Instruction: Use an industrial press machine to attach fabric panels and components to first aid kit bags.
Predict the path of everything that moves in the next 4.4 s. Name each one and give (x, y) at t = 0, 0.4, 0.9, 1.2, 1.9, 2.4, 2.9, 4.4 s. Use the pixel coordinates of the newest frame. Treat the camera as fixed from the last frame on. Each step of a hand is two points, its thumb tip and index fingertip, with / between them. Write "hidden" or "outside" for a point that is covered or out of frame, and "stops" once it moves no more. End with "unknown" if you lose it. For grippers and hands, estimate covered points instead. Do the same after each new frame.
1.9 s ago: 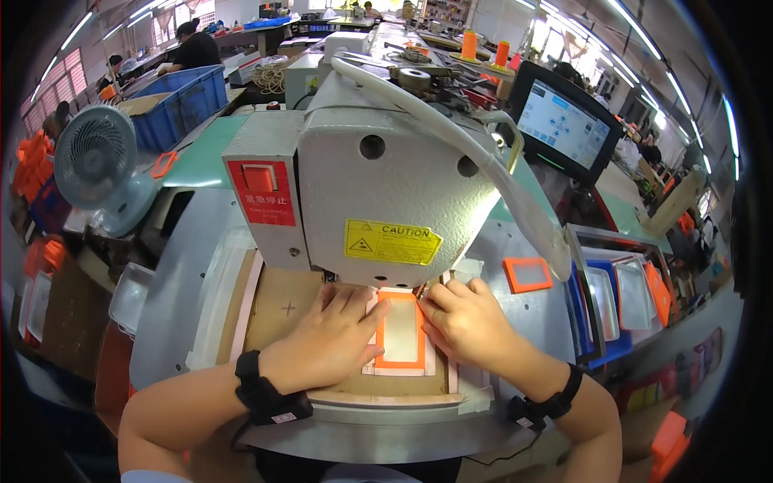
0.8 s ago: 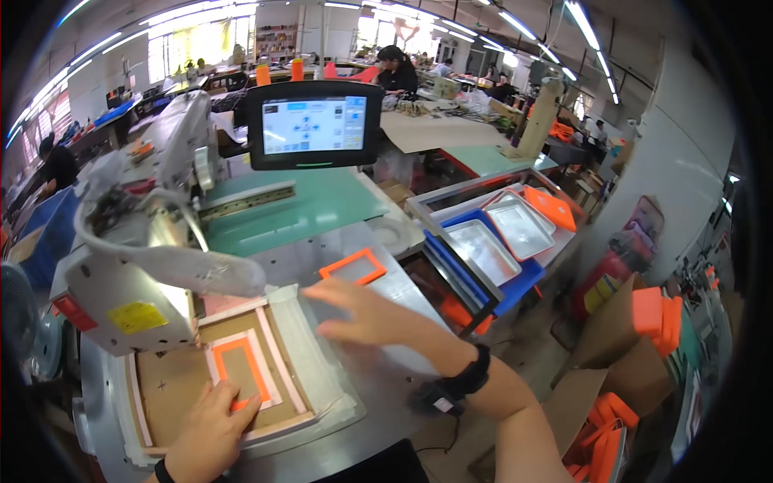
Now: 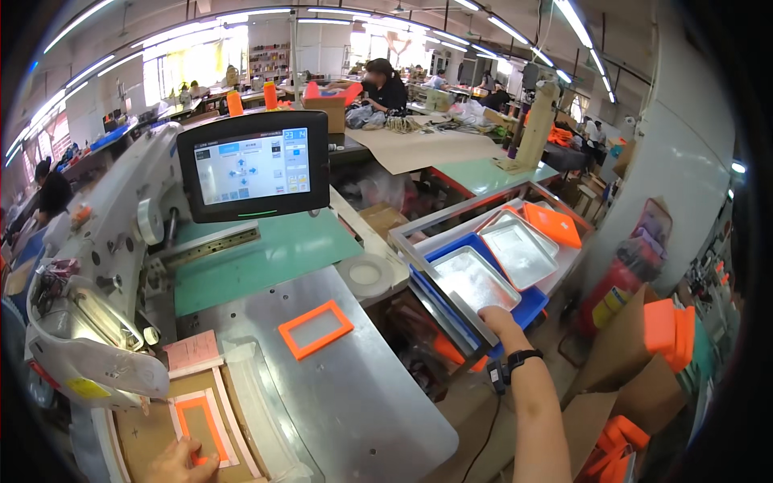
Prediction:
orange first aid kit shell with silver lining: (475, 283) (508, 251) (337, 470) outside (161, 436) (170, 438) (178, 434) (185, 433)
orange rectangular window frame: (201, 431) (201, 434) (143, 450) (143, 450) hidden hidden hidden hidden
left hand: (201, 478)/(214, 458) (209, 477)/(218, 457) outside outside outside/(148, 467) outside/(159, 471) (182, 464)/(167, 409) outside/(179, 437)
right hand: (478, 322)/(479, 321) (569, 276)/(560, 277) outside/(522, 455) outside (256, 473)/(249, 469) (264, 474)/(252, 468) (261, 473)/(251, 467) (239, 398)/(232, 389)

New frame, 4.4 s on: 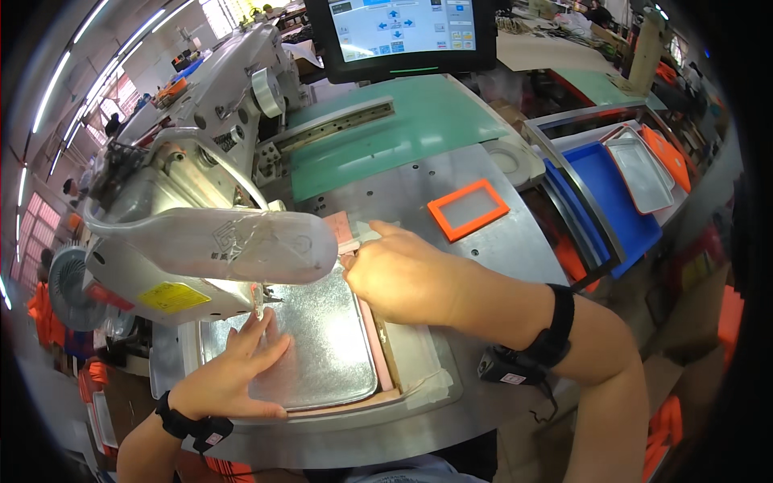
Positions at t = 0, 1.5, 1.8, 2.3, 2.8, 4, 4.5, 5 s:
orange first aid kit shell with silver lining: (296, 338) (292, 343) (289, 341) (287, 341) (268, 347) (276, 331) (289, 324) (300, 321)
left hand: (283, 421)/(285, 343) (301, 409)/(312, 337) (297, 408)/(308, 337) (298, 410)/(309, 340) (277, 414)/(288, 346) (242, 354)/(248, 320) (253, 345)/(257, 307) (270, 342)/(275, 306)
right hand: (371, 290)/(361, 280) (403, 346)/(368, 269) (397, 345)/(362, 269) (398, 347)/(366, 272) (369, 357)/(357, 290) (327, 289)/(305, 247) (353, 280)/(334, 240) (341, 276)/(326, 227)

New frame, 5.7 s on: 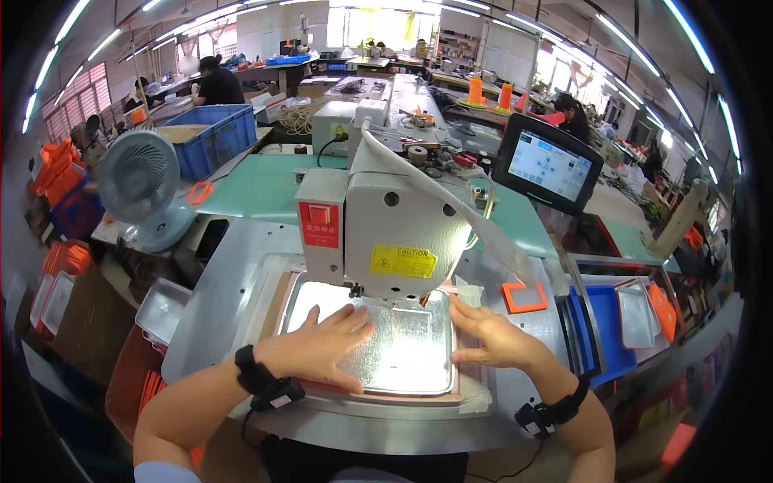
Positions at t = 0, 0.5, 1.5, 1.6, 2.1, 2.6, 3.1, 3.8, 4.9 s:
orange first aid kit shell with silver lining: (372, 338) (361, 333) (164, 320) (178, 314) (217, 318) (245, 280) (212, 317) (167, 354) (165, 356)
orange rectangular window frame: hidden hidden hidden hidden hidden hidden hidden (152, 381) (176, 399)
left hand: (356, 385)/(367, 321) (277, 320)/(282, 288) (156, 379)/(162, 360) (160, 373)/(167, 348) (181, 363)/(188, 338) (229, 344)/(222, 323) (198, 362)/(197, 342) (204, 331)/(218, 318) (207, 360)/(230, 377)
right hand: (450, 358)/(450, 310) (442, 351)/(452, 344) (390, 365)/(390, 360) (422, 334)/(424, 334) (386, 367)/(378, 359) (437, 294)/(439, 297) (390, 402)/(378, 402) (641, 464)/outside unknown

